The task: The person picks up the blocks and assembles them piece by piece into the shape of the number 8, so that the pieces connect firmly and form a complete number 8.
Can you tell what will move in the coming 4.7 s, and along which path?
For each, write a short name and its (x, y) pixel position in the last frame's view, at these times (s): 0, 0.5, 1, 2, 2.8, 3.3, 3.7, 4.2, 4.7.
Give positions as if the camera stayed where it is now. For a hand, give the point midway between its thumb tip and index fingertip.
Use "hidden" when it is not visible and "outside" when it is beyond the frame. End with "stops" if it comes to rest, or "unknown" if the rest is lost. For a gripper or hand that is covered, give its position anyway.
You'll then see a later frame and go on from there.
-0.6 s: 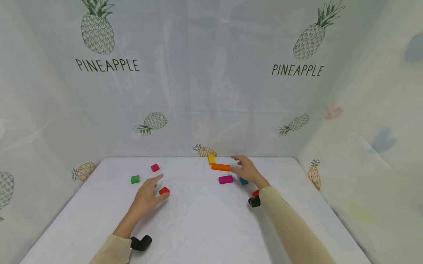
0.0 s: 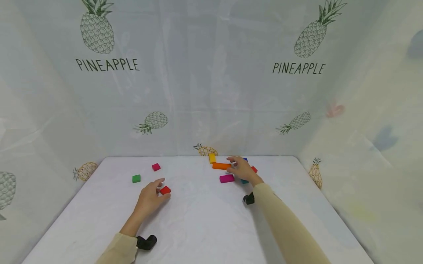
long orange block: (222, 166) (222, 166) (222, 166) (221, 166) (221, 168) (219, 176) (218, 187) (212, 195) (208, 201)
right hand: (228, 166) (227, 168) (226, 169) (226, 168) (226, 170) (225, 179) (224, 190) (218, 199) (214, 204)

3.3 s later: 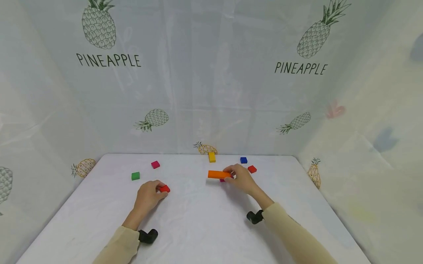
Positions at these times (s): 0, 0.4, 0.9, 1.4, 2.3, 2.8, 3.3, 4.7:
long orange block: (219, 175) (218, 185) (212, 193) (208, 199) stops
red square block: (165, 189) (164, 189) (165, 189) (164, 189) (164, 190) (165, 189) (165, 189) (177, 191)
left hand: (164, 194) (164, 194) (164, 194) (164, 194) (164, 194) (164, 194) (164, 194) (178, 194)
right hand: (225, 178) (224, 188) (218, 197) (213, 203) stops

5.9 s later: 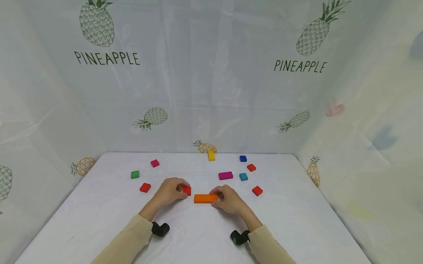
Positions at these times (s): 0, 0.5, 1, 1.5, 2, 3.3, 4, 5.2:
left hand: (188, 194) (192, 195) (193, 195) (193, 195) (193, 195) (171, 188) (147, 187) (144, 193)

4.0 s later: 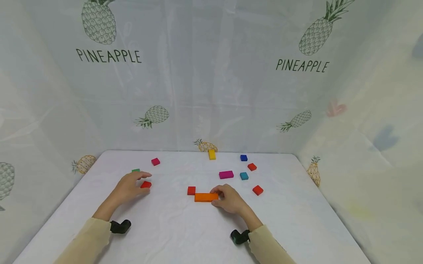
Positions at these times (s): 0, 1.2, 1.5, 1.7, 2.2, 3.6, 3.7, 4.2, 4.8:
red square block: (146, 186) (145, 187) (145, 188) (145, 188) (150, 193) (167, 201) (168, 201) (174, 202) (181, 202)
left hand: (148, 185) (145, 191) (145, 192) (145, 192) (150, 197) (168, 205) (169, 205) (176, 206) (183, 206)

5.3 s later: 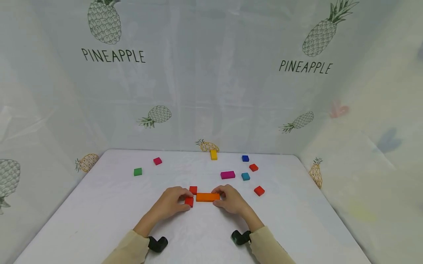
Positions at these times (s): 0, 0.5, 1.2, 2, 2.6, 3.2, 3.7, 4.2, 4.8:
right hand: (213, 202) (213, 201) (213, 202) (213, 202) (213, 202) (219, 196) (245, 187) (259, 188) (261, 193)

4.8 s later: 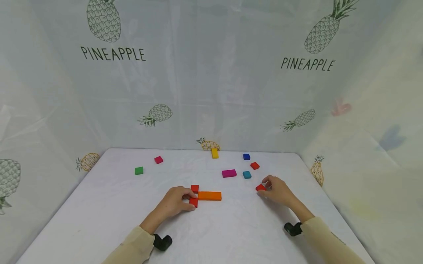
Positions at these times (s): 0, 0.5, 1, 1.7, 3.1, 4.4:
red square block: (261, 188) (261, 188) (260, 188) (252, 187) (230, 188) (225, 189)
right hand: (263, 191) (263, 192) (262, 192) (253, 190) (229, 191) (224, 192)

